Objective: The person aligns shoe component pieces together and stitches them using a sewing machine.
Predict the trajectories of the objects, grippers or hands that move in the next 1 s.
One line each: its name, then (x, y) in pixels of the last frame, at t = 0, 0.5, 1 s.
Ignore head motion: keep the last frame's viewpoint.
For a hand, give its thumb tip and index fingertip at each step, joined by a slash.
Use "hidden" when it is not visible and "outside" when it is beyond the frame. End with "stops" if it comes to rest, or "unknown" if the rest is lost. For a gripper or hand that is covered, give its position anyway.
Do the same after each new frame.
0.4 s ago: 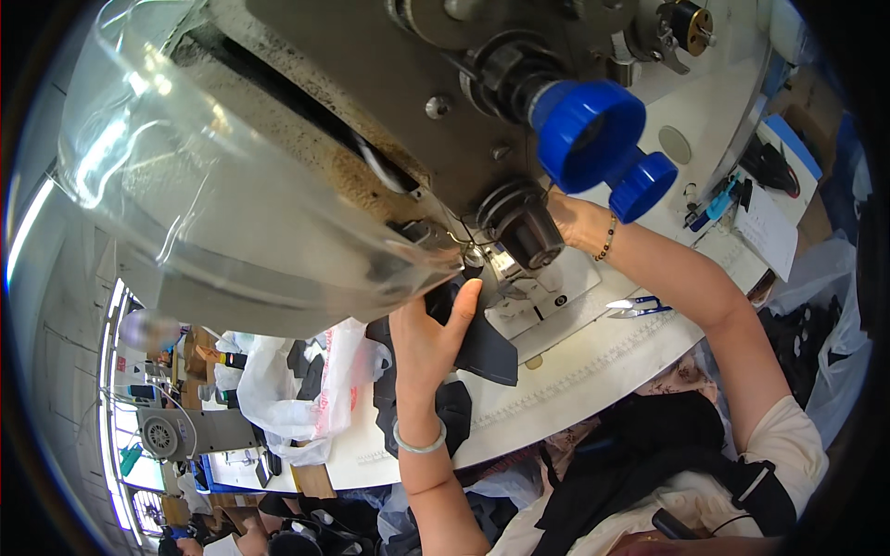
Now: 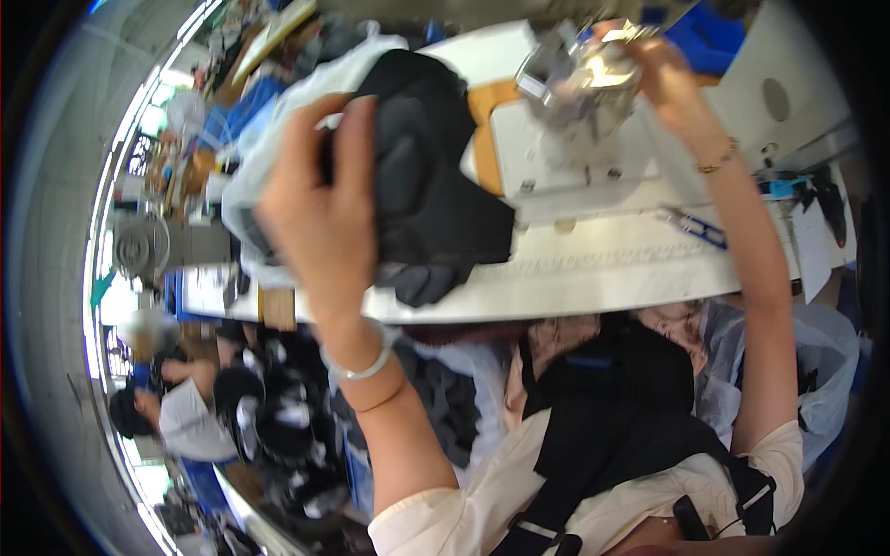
left hand: (352, 130)/(334, 124) (283, 354)/(272, 335) (391, 369)/(381, 373)
right hand: (620, 43)/(597, 41) (677, 108)/(670, 118) (722, 276)/(721, 273)

